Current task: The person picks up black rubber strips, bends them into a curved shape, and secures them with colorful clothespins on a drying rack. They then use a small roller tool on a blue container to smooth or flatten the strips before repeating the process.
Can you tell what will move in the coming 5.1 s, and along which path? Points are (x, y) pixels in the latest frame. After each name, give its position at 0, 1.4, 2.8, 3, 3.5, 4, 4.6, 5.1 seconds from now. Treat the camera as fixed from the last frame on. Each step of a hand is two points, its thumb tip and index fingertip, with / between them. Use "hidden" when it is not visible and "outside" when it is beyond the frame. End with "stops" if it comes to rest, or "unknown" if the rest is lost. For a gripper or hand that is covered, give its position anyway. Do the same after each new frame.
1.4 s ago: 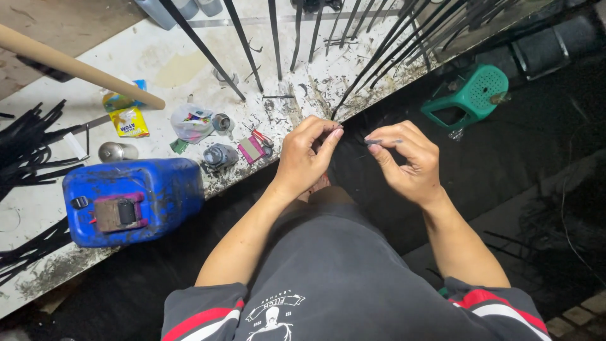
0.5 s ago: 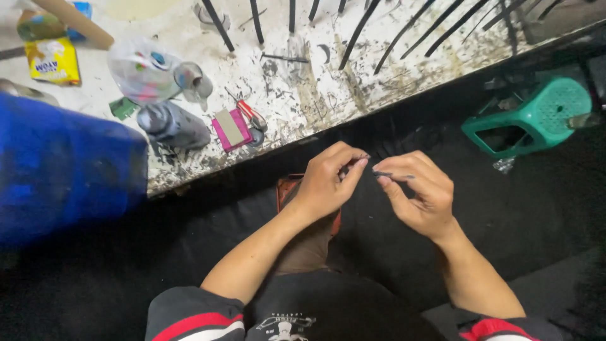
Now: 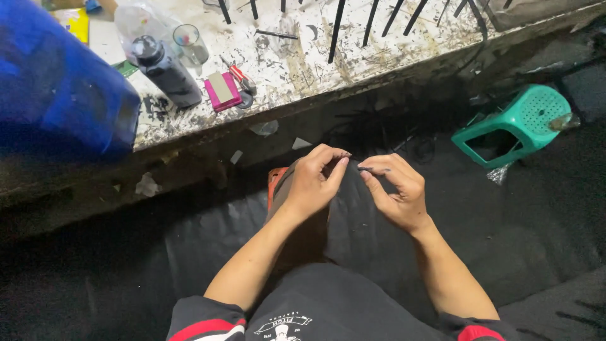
left hand: (346, 160)/(348, 156) (283, 205)/(284, 221) (207, 193)/(213, 193) (192, 199)/(196, 195) (49, 244)/(53, 244) outside outside outside
right hand: (363, 168)/(361, 173) (294, 213)/(300, 221) (219, 196)/(227, 200) (202, 191)/(209, 193) (61, 236)/(70, 233) outside outside outside

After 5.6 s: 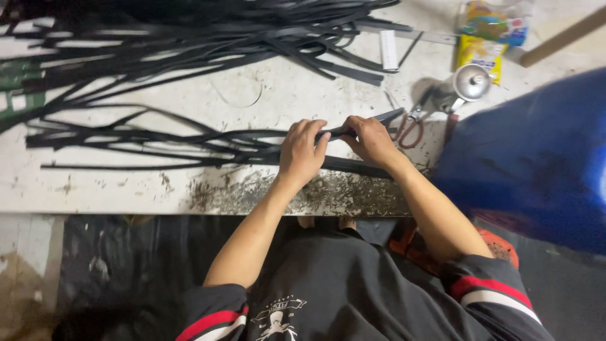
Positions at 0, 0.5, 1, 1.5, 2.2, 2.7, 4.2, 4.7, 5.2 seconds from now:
long black rubber strip: (265, 134) (402, 122) outside outside outside outside outside outside outside
left hand: (328, 134)/(325, 125) (397, 130)/(399, 112) outside outside outside outside outside outside outside
right hand: (342, 140)/(344, 132) (447, 137)/(470, 127) outside outside outside outside outside outside outside

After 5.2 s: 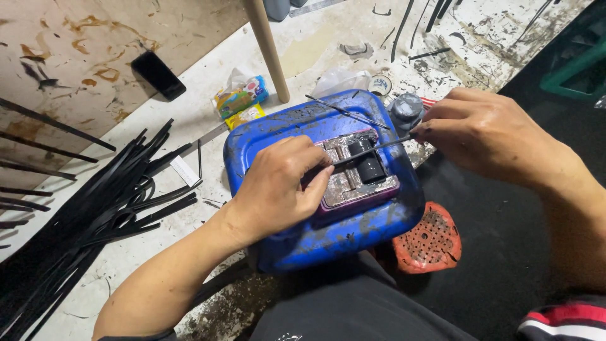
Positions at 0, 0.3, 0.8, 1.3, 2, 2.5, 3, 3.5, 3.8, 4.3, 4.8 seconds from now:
long black rubber strip: (365, 152) (381, 146) (368, 153) (362, 153) (374, 147) (375, 147) (371, 148) (372, 150) (374, 147) (375, 146) (381, 145)
left hand: (330, 170)/(324, 168) (343, 165)/(335, 168) (351, 160)/(349, 158) (354, 158)/(340, 166) (352, 156)/(344, 162) stops
right hand: (430, 131)/(421, 139) (429, 137)/(426, 127) (388, 148)/(390, 144) (373, 148)/(377, 146) (399, 141)/(400, 138) (398, 144)/(401, 139) (387, 146)/(391, 142) (385, 149)/(397, 141) (389, 152)/(383, 139) (391, 156)/(389, 138) (397, 155)/(400, 138)

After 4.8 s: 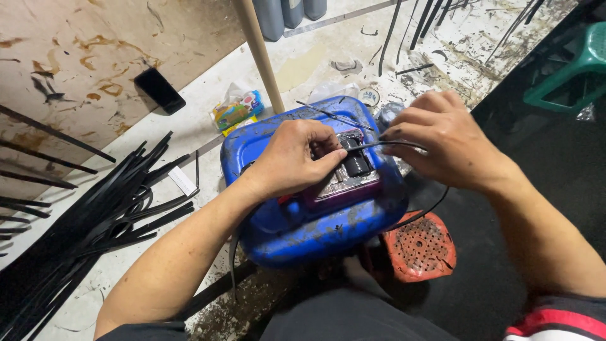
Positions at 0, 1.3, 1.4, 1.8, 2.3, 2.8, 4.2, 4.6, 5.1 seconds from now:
long black rubber strip: (367, 145) (362, 148) (373, 144) (363, 148) (366, 148) (372, 146) (363, 148) (366, 147) (381, 144)
right hand: (384, 155)/(385, 139) (375, 146)/(385, 142) (402, 142)/(413, 136) (377, 147)/(385, 143) (380, 147)/(391, 143) (391, 146)/(394, 139) (375, 139)/(384, 143) (376, 141)/(385, 146) (399, 137)/(410, 135)

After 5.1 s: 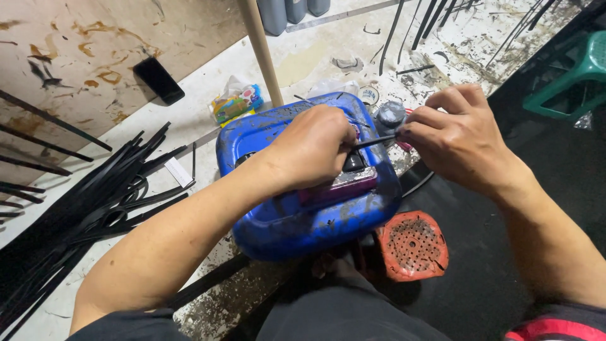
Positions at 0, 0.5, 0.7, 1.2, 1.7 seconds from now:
long black rubber strip: (377, 140) (403, 133) (413, 129) (415, 127) (432, 128)
left hand: (332, 151)/(328, 154) (349, 134)/(355, 139) (361, 132)/(360, 140) (375, 139)/(370, 141) (385, 136)/(375, 141)
right hand: (396, 134)/(406, 132) (421, 119)/(443, 133) (451, 110)/(456, 129) (454, 102)/(471, 137) (459, 117)/(494, 143)

